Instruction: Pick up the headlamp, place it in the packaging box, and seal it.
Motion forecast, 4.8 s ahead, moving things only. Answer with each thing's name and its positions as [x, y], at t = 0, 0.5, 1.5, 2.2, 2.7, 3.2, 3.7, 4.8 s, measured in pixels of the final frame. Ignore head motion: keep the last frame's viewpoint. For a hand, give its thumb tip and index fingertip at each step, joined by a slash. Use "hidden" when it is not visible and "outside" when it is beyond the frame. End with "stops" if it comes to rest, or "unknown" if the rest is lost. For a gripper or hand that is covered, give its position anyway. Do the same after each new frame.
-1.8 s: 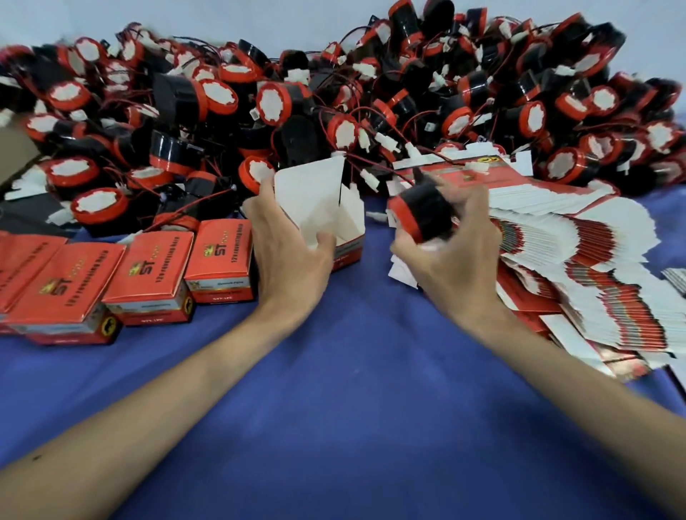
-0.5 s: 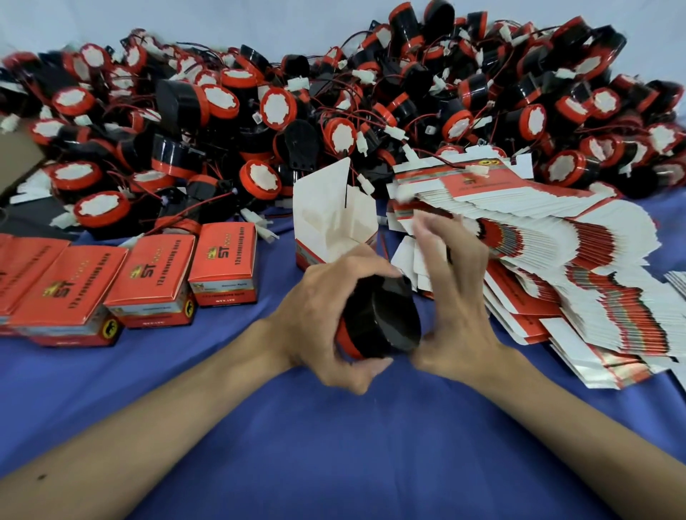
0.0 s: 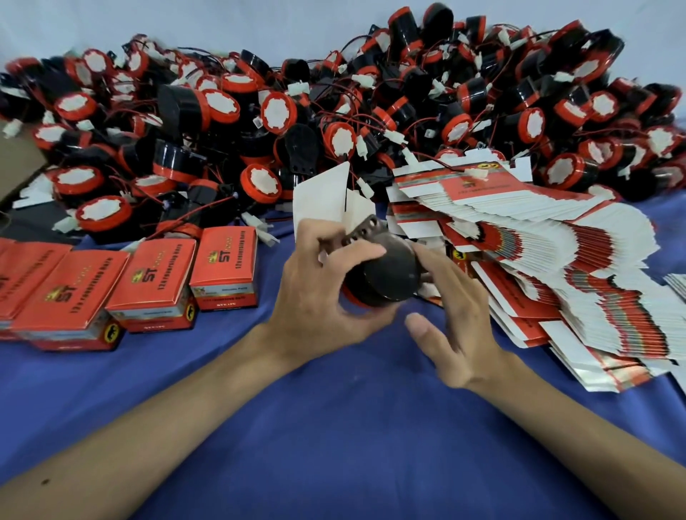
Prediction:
black and red headlamp: [381, 271] [397, 276] [404, 263] [379, 275] [367, 261] [384, 282] [390, 267] [350, 240]
red and white packaging box: [332, 214] [332, 214] [332, 214] [332, 214] [332, 214] [332, 214] [332, 214] [346, 236]
left hand: [402, 285]/[372, 236] [406, 308]/[378, 212] [403, 289]/[385, 206] [406, 277]/[373, 227] [399, 263]/[350, 218] [404, 277]/[382, 235] [396, 308]/[385, 224] [328, 258]/[343, 220]
right hand: [404, 291]/[394, 236] [415, 281]/[415, 222] [409, 264]/[424, 201] [401, 269]/[383, 257] [378, 277]/[388, 259] [372, 298]/[375, 241] [391, 287]/[393, 228] [368, 255]/[346, 198]

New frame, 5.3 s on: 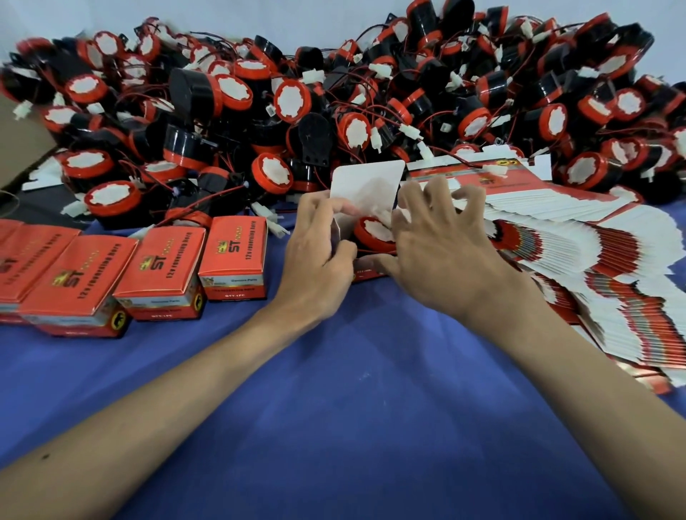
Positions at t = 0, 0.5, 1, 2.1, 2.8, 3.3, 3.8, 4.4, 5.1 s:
black and red headlamp: [374, 234] [357, 240] [355, 239] [361, 243] [361, 243] hidden hidden hidden hidden
red and white packaging box: [366, 231] [358, 231] [357, 231] [361, 235] [362, 239] [365, 261] stops
left hand: [345, 247]/[359, 217] [347, 233]/[340, 208] [345, 231]/[342, 197] [344, 214]/[366, 202] [350, 233]/[365, 204] [361, 245]/[371, 236] [378, 247]/[382, 217] [374, 256]/[384, 223] [377, 261]/[381, 225]
right hand: [357, 250]/[397, 224] [348, 255]/[370, 208] [368, 251]/[381, 240] [377, 284]/[373, 259] [382, 273]/[384, 213] [393, 237]/[375, 222] [389, 249]/[396, 217] [392, 258]/[397, 233] [398, 252]/[394, 235]

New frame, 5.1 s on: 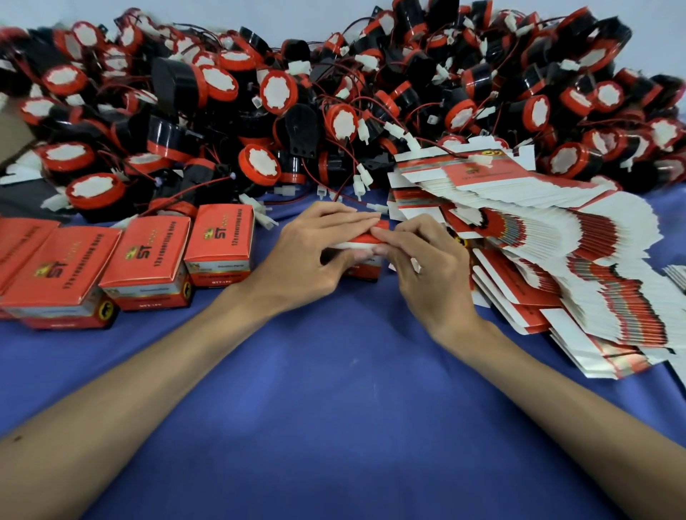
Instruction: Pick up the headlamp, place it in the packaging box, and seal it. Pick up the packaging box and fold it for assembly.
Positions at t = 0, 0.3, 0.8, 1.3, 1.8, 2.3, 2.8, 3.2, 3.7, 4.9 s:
red and white packaging box: [359, 249] [360, 249] [359, 251] [358, 250] [352, 249] [325, 239] [274, 223] [281, 223] stops
red and white packaging box: [474, 169] [474, 169] [474, 169] [474, 169] [474, 169] [474, 169] [459, 184] [374, 204] [370, 199] [370, 221]
left hand: [366, 249]/[369, 214] [360, 245]/[368, 214] [364, 244]/[373, 218] [356, 245]/[373, 218] [358, 248]/[371, 226] [345, 239]/[361, 224] [313, 247]/[331, 235] [353, 197]/[308, 170] [350, 208]/[355, 193] [338, 238]/[350, 174]
right hand: [387, 240]/[382, 223] [376, 242]/[373, 226] [373, 245]/[380, 242] [379, 245]/[378, 244] [367, 256]/[369, 252] [429, 205]/[450, 164] [455, 193]/[439, 212] [428, 204]/[423, 203] [364, 243]/[383, 194] [370, 288]/[406, 177]

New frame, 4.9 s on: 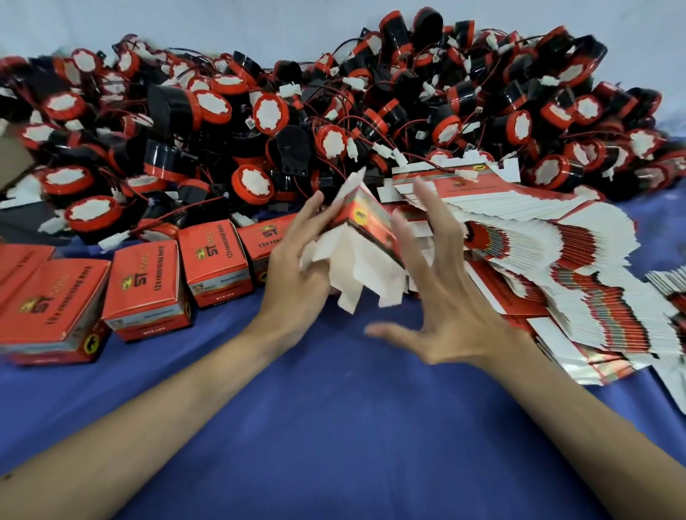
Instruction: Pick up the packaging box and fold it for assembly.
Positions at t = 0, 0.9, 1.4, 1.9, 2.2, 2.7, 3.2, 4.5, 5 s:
red and white packaging box: [359, 238] [359, 259] [378, 254] [378, 275] [372, 271] [372, 277] [366, 285] [366, 253] [365, 268]
left hand: [329, 255]/[339, 194] [362, 250]/[343, 208] [328, 216]/[309, 170] [360, 258]/[365, 210] [350, 252]/[341, 216] [349, 249]/[334, 205] [345, 234]/[368, 221] [357, 244]/[352, 237] [360, 259]/[346, 251]
right hand: [360, 303]/[391, 198] [383, 284]/[409, 201] [395, 258]/[430, 204] [414, 252]/[410, 225] [395, 252]/[404, 226] [397, 249]/[428, 208] [402, 250]/[386, 227] [399, 246]/[376, 249] [383, 262]/[381, 226]

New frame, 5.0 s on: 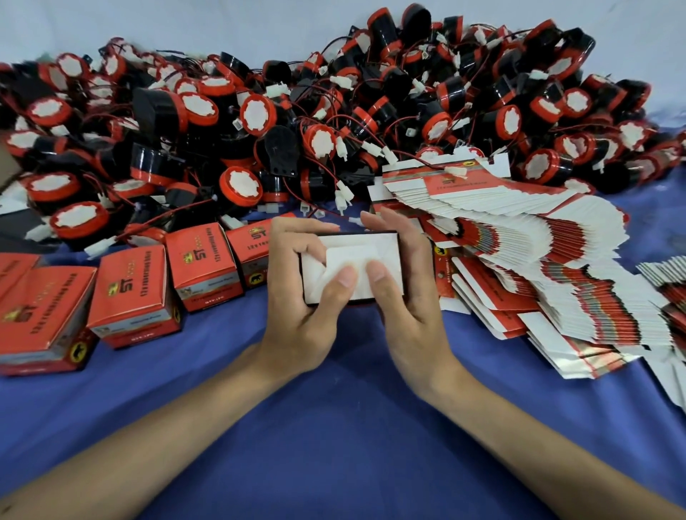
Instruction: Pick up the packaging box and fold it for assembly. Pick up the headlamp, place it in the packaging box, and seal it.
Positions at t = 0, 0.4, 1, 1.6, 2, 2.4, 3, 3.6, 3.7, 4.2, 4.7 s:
red and white packaging box: [352, 268] [355, 271] [362, 238] [340, 253] [317, 244] [345, 253] [342, 235] [336, 242] stops
black and red headlamp: hidden hidden hidden hidden hidden [392, 249] [445, 324] [417, 318] [396, 295] [380, 299] [350, 267]
left hand: [347, 258]/[332, 251] [346, 272]/[334, 228] [390, 265]/[330, 209] [350, 242]/[336, 212] [282, 249]/[267, 187] [318, 230]/[273, 185] [380, 287]/[384, 273] [442, 351]/[426, 276] [432, 329]/[403, 253] [416, 315]/[377, 255] [401, 278]/[335, 239]
right hand: [371, 261]/[368, 225] [367, 277]/[370, 216] [426, 232]/[451, 184] [355, 288]/[339, 285] [347, 185]/[339, 195] [468, 198]/[453, 225] [520, 205]/[499, 222] [448, 238]/[395, 256] [435, 231]/[369, 264] [415, 286]/[373, 268] [380, 299]/[402, 238]

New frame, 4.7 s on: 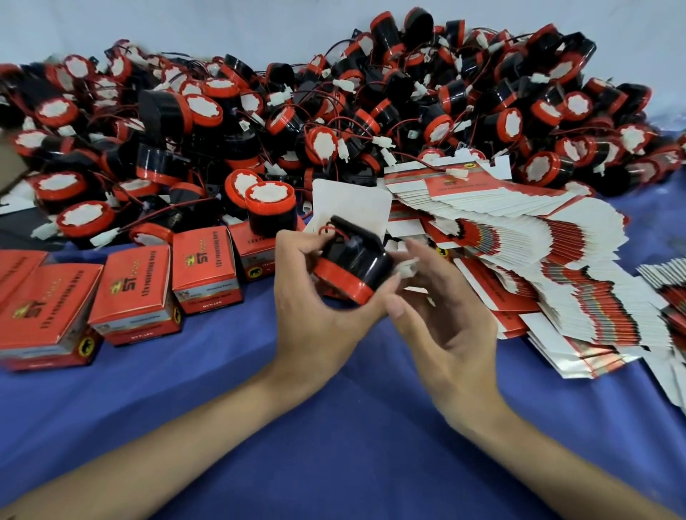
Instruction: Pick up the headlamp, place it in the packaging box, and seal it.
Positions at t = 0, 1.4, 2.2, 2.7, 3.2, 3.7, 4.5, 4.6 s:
red and white packaging box: [348, 220] [341, 260] [346, 260] stops
black and red headlamp: [353, 265] [355, 218] [342, 258] stops
left hand: [403, 276]/[338, 238] [313, 219]/[328, 196] [336, 253]/[308, 249] [352, 270]/[333, 253] [357, 256]/[339, 247] [343, 261]/[340, 240] [343, 254]/[312, 193] [350, 253]/[327, 195]
right hand: [383, 297]/[404, 237] [354, 245]/[344, 193] [352, 242]/[333, 236] [386, 243]/[381, 245] [362, 227]/[360, 213] [364, 247]/[373, 248] [370, 243]/[371, 224] [373, 244]/[361, 223]

